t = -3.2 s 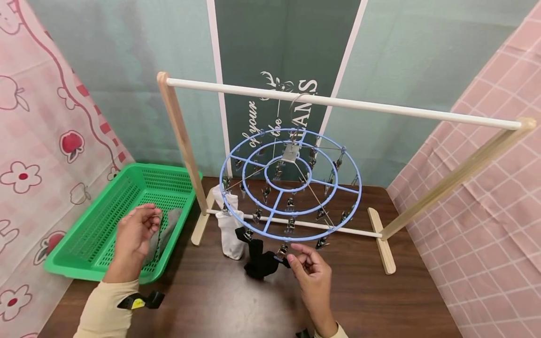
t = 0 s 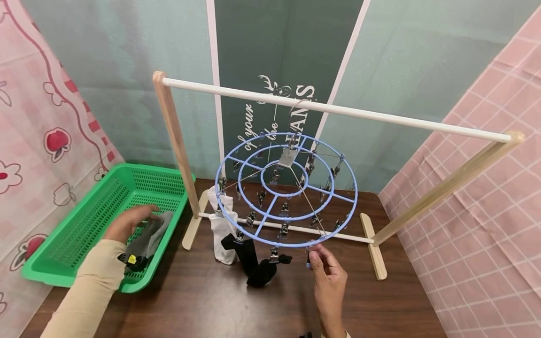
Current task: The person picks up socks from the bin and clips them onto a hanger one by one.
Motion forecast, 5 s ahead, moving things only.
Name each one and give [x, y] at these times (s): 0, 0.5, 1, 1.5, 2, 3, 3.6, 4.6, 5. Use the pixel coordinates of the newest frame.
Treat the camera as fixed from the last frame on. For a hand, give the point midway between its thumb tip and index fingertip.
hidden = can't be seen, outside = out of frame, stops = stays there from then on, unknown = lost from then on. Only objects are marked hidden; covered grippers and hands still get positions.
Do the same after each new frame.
gray sock: [145, 237] [145, 237] [146, 235] [143, 235] [145, 232] [150, 226] [145, 230] [144, 233] [152, 238]

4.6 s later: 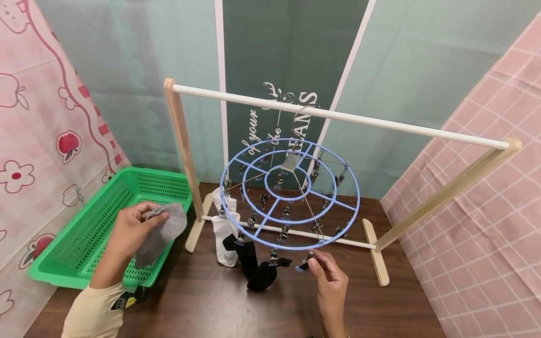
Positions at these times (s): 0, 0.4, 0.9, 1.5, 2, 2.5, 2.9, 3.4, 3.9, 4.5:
gray sock: [164, 231] [180, 235] [188, 242] [198, 258] [209, 270] [220, 275] [226, 282] [228, 286] stops
left hand: [168, 215] [182, 232] [186, 240] [195, 254] [208, 261] [220, 268] [225, 273] [229, 276] [232, 275] [234, 275]
right hand: [317, 259] [312, 259] [302, 262] [289, 264] [279, 265] [271, 265] [267, 266] [264, 267] [267, 270] [272, 268]

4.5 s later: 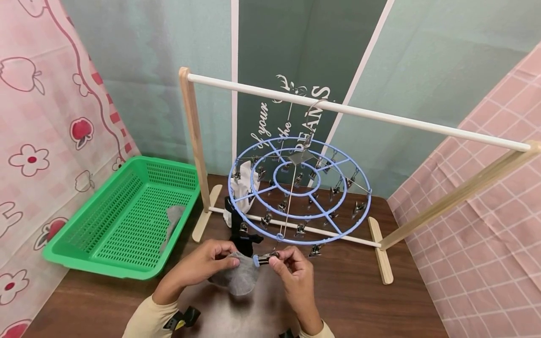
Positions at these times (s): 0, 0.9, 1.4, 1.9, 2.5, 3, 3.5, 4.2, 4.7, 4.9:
gray sock: [239, 277] [246, 281] [245, 274] [245, 275] [243, 277] [244, 278] [251, 276] [249, 278] [244, 275] [245, 274]
left hand: [242, 267] [255, 262] [256, 259] [260, 263] [261, 264] [260, 264] [260, 265] [259, 269] [260, 264] [261, 263]

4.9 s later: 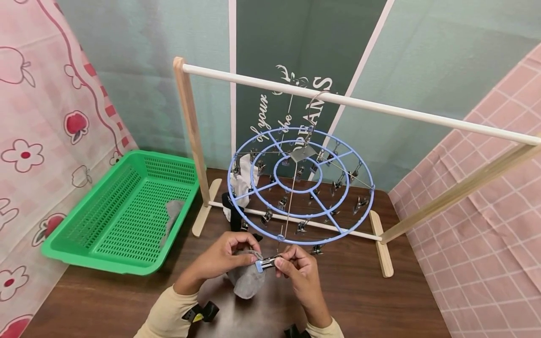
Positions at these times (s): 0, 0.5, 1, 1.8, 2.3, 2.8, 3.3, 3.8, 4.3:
gray sock: [247, 281] [248, 280] [250, 281] [276, 264] stops
left hand: [262, 260] [262, 260] [262, 261] [240, 245] [197, 209] [167, 187] [163, 180] [163, 180] [174, 193]
right hand: [285, 264] [285, 264] [285, 264] [285, 263] [324, 259] [325, 247] [320, 249] [319, 250] [321, 261]

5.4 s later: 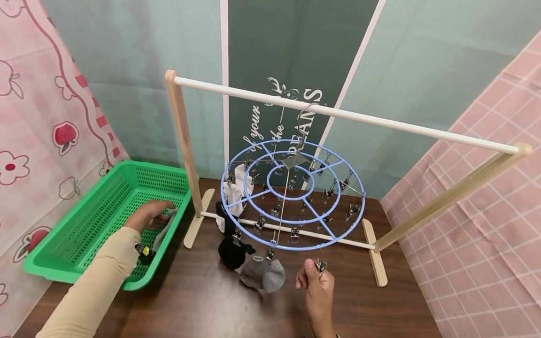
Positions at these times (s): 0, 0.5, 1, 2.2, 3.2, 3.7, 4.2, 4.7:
gray sock: [166, 224] hidden hidden [156, 216] [162, 212] [165, 213] [169, 225] [182, 246]
right hand: [314, 276] [317, 277] [324, 278] [319, 266] [320, 260] stops

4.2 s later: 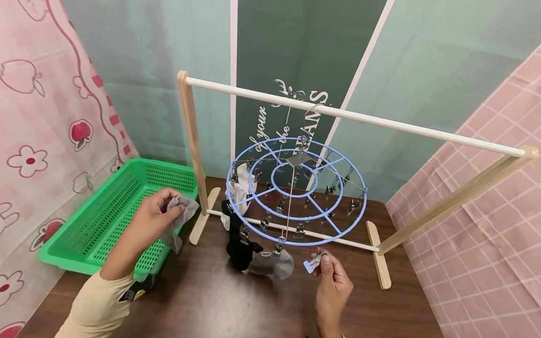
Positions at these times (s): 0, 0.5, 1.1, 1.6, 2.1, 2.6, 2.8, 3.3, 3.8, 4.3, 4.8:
gray sock: [178, 219] [190, 238] [209, 264] [214, 274] [220, 278] [225, 276] [227, 276] [237, 289] [237, 287] [243, 282] [246, 283]
left hand: [187, 205] [199, 230] [221, 258] [227, 267] [233, 271] [237, 269] [238, 268] [248, 271] [250, 275] [250, 273] [257, 275]
right hand: [328, 256] [325, 254] [325, 256] [318, 259] [306, 260] [295, 259] [291, 258] [283, 258] stops

